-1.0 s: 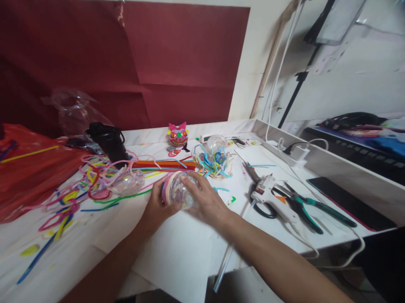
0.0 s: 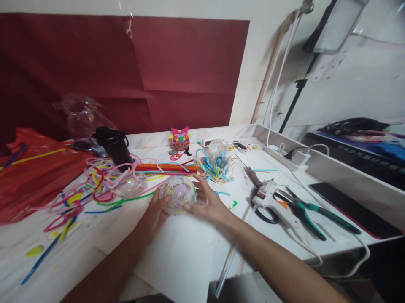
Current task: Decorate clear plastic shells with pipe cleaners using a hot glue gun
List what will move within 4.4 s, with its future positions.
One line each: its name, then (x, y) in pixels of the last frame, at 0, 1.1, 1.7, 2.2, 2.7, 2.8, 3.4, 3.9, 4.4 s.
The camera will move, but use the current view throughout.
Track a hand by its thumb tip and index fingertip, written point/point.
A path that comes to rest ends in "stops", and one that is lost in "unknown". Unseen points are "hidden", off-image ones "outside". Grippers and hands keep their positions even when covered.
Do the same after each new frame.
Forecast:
right hand: (182, 210)/(190, 173) (184, 217)/(189, 174) (183, 208)/(187, 182) (183, 203)/(186, 183) (182, 204)/(189, 179) (182, 203)/(189, 178) (184, 202)/(190, 174) (191, 192)/(189, 174) (190, 193)/(188, 184)

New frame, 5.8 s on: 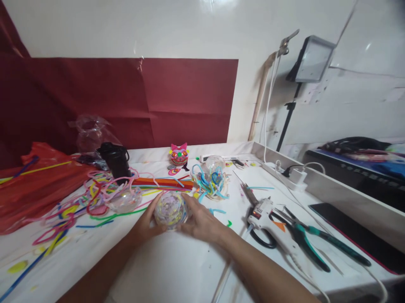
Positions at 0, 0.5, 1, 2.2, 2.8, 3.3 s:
left hand: (165, 226)/(163, 194) (167, 229)/(162, 193) (168, 225)/(162, 190) (167, 219)/(162, 190) (166, 220)/(164, 190) (163, 209)/(163, 189)

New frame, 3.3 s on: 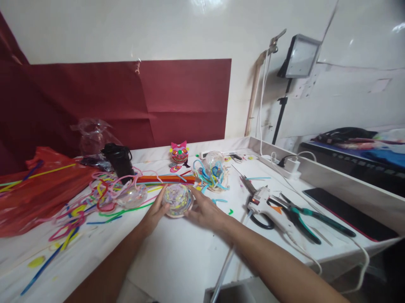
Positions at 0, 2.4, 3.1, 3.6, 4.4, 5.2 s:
clear plastic shell wrapped with pipe cleaners: (177, 200) (175, 187) stops
left hand: (169, 200)/(166, 183) (175, 195)/(165, 176) (166, 187)/(161, 176) (171, 193)/(165, 187) (168, 189)/(168, 186) (169, 190)/(171, 184)
right hand: (185, 214)/(184, 185) (179, 201)/(184, 173) (183, 196)/(186, 174) (182, 197)/(182, 182) (181, 193)/(184, 190) (186, 189)/(186, 188)

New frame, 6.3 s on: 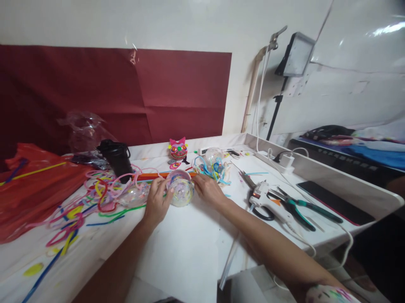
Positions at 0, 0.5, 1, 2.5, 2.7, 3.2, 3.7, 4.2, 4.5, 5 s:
red pipe cleaner: hidden hidden hidden hidden hidden hidden hidden (187, 165) (189, 165) (195, 159)
left hand: (171, 188)/(172, 181) (167, 182)/(169, 179) (150, 172)/(151, 173) (156, 178)/(158, 180) (169, 167)/(172, 170) (188, 171)/(186, 173) (185, 171)/(184, 172) (184, 173)/(179, 175) stops
right hand: (196, 183)/(192, 182) (209, 219)/(210, 222) (217, 203)/(217, 208) (206, 203)/(205, 210) (204, 204)/(206, 212) (196, 171)/(193, 171) (187, 164)/(185, 166) (195, 154)/(193, 155) (199, 150)/(198, 150) (219, 139)/(215, 140)

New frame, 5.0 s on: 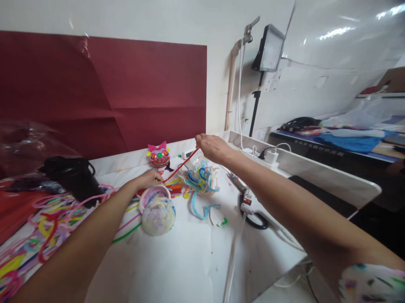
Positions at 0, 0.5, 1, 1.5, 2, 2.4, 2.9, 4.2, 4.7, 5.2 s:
red pipe cleaner: (176, 170) (206, 130) (140, 185) (154, 216) (157, 226) (169, 230) (171, 233) (174, 231) (177, 237) (183, 239)
left hand: (166, 187)/(161, 190) (168, 186)/(163, 187) (160, 206)/(162, 191) (133, 217)/(136, 217) (132, 225)/(132, 225) (139, 234)/(140, 230) (140, 234)/(141, 234) (145, 228)/(140, 233) (147, 226)/(142, 229) (147, 228)/(145, 229)
right hand: (200, 144)/(197, 145) (248, 112)/(243, 118) (228, 168)/(231, 179) (206, 213)/(210, 218) (210, 225)/(209, 232) (199, 230)/(189, 229) (179, 235)/(180, 240) (186, 225)/(182, 229) (183, 216)/(181, 217) (162, 161)/(164, 155)

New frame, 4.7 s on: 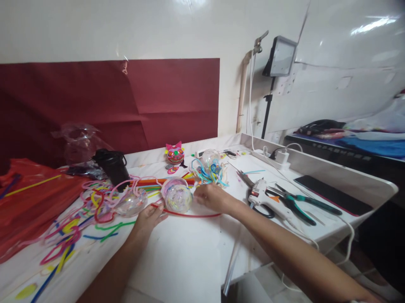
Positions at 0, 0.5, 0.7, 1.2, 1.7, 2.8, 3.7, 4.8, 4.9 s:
red pipe cleaner: (191, 216) (196, 218) (193, 219) (189, 218) (191, 220) (194, 220) (188, 214) (194, 207) (194, 206)
right hand: (196, 199)/(195, 201) (178, 156)/(180, 151) (172, 161)/(177, 150) stops

